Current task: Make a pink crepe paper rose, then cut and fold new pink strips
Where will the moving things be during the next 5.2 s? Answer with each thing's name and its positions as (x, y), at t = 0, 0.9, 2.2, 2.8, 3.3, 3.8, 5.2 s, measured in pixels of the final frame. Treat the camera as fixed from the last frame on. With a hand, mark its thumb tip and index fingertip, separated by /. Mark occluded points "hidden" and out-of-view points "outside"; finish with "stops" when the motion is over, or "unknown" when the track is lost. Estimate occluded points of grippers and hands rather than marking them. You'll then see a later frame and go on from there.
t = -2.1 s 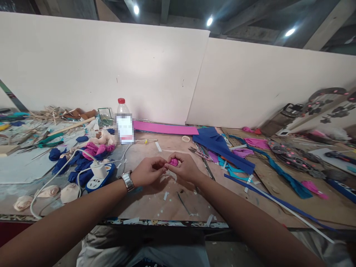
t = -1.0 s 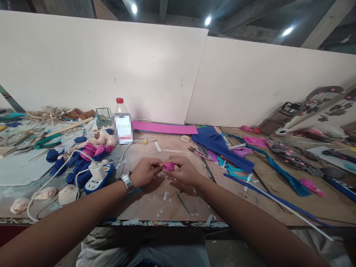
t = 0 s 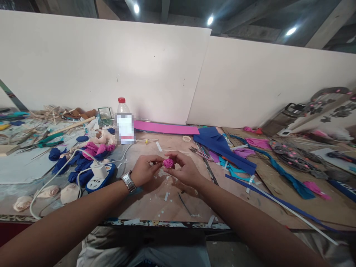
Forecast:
pink crepe paper rose: (169, 163) (170, 159) (150, 137) (92, 141) (91, 143) (91, 144) hidden
pink crepe paper sheet: (166, 128) (166, 128) (166, 128) (166, 128) (166, 128) (166, 128) (166, 117)
left hand: (165, 163)/(166, 163) (167, 166)/(166, 168) (167, 169)/(166, 171) (167, 171)/(170, 164) unknown
right hand: (164, 169)/(164, 156) (163, 166)/(166, 165) (146, 142)/(146, 138) (93, 147)/(92, 142) (91, 150)/(89, 146) (89, 150)/(91, 140) (192, 114)/(193, 116)

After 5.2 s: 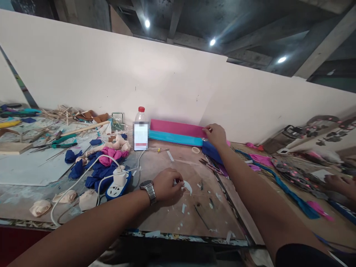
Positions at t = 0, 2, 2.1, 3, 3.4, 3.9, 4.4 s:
pink crepe paper sheet: (177, 128) (191, 209) (193, 209) (196, 210) (197, 210) (192, 186) (194, 202)
right hand: (204, 128)/(204, 130) (184, 171)/(183, 160) (183, 171)/(183, 163) (185, 168)/(181, 164) (184, 171)/(180, 165) (194, 162)/(194, 160) (193, 163)/(193, 159)

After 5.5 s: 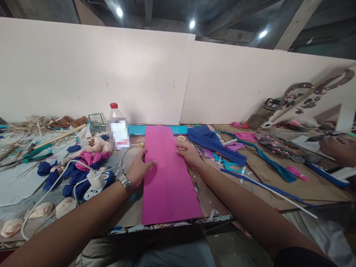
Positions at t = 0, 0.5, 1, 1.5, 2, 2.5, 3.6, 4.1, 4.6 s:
pink crepe paper sheet: (168, 175) (170, 176) (171, 176) (168, 164) (172, 164) (173, 164) (165, 155) (167, 160) (169, 165)
pink thread snips: hidden hidden (192, 149) (186, 142) (184, 141) (186, 139) (193, 132) (194, 219) (197, 230)
left hand: (157, 161)/(152, 148) (161, 168)/(160, 157) (165, 183)/(170, 168) (161, 162)/(154, 142) (161, 164)/(170, 160) (164, 168)/(166, 160) (156, 162)/(160, 154) unknown
right hand: (175, 152)/(173, 146) (187, 149)/(185, 145) (193, 154)/(194, 153) (181, 145)/(181, 140) (179, 144)/(178, 141) (184, 140)/(183, 138) (191, 134)/(190, 130) (200, 222)/(186, 222) (200, 228)/(185, 228)

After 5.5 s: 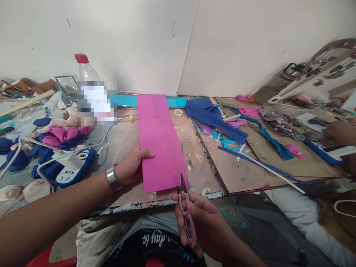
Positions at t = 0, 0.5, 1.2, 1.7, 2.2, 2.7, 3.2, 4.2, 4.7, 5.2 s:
pink crepe paper sheet: (160, 145) (160, 146) (161, 145) (162, 147) (161, 147) (163, 149) (163, 152) (164, 154) (167, 157) (165, 157)
pink thread snips: (187, 210) (187, 212) (187, 213) (188, 208) (187, 208) (192, 208) (194, 204) (197, 206) stops
left hand: (157, 156)/(161, 150) (156, 155)/(160, 150) (156, 156)/(161, 149) (156, 158)/(160, 151) (156, 156)/(161, 152) (157, 156)/(159, 148) (162, 161)/(164, 156) (161, 156)/(164, 157) stops
right hand: (185, 201)/(173, 197) (186, 203)/(175, 200) (184, 204)/(176, 203) (186, 198)/(177, 198) (184, 198)/(175, 198) (189, 197)/(177, 201) (190, 199)/(185, 208) (196, 200)/(187, 210) (196, 204)/(192, 209) (194, 199)/(184, 210)

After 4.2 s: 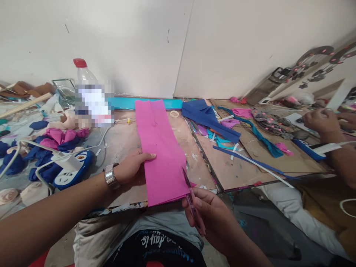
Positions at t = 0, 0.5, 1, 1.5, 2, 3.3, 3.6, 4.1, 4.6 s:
pink crepe paper sheet: (161, 154) (164, 157) (162, 157) (161, 157) (162, 157) (162, 160) (161, 160) (161, 164) (161, 164)
pink thread snips: (192, 202) (193, 202) (193, 202) (192, 205) (191, 206) (188, 201) (188, 199) (185, 194) (184, 193)
left hand: (159, 156)/(161, 157) (159, 160)/(161, 159) (159, 159)/(161, 158) (159, 158)/(160, 160) (159, 158)/(160, 159) (158, 160)/(159, 157) (158, 161)/(162, 157) (159, 165)/(167, 159) (159, 165)/(166, 159)
right hand: (191, 196)/(184, 206) (191, 199)/(188, 205) (190, 194)/(181, 206) (189, 196)/(182, 210) (189, 196)/(183, 210) (183, 190)/(176, 190) (184, 188)/(173, 183) (183, 186)/(175, 187) (181, 185)/(175, 179)

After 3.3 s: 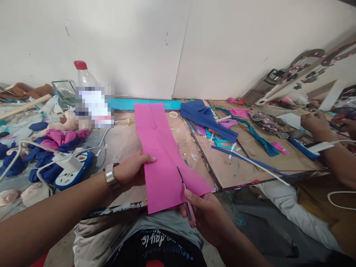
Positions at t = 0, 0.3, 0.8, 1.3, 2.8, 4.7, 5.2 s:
pink crepe paper sheet: (161, 159) (161, 160) (161, 163) (161, 163) (161, 170) hidden (162, 171)
pink thread snips: (187, 199) (187, 197) (184, 192) (183, 192) (181, 188) (182, 191) (182, 191)
left hand: (158, 159)/(159, 157) (158, 161)/(162, 157) (158, 165)/(166, 159) stops
right hand: (183, 188)/(176, 189) (184, 187)/(172, 182) (182, 185)/(175, 186) (181, 184)/(174, 178) (180, 182)/(174, 181) (180, 186)/(171, 184) (179, 185)/(171, 184)

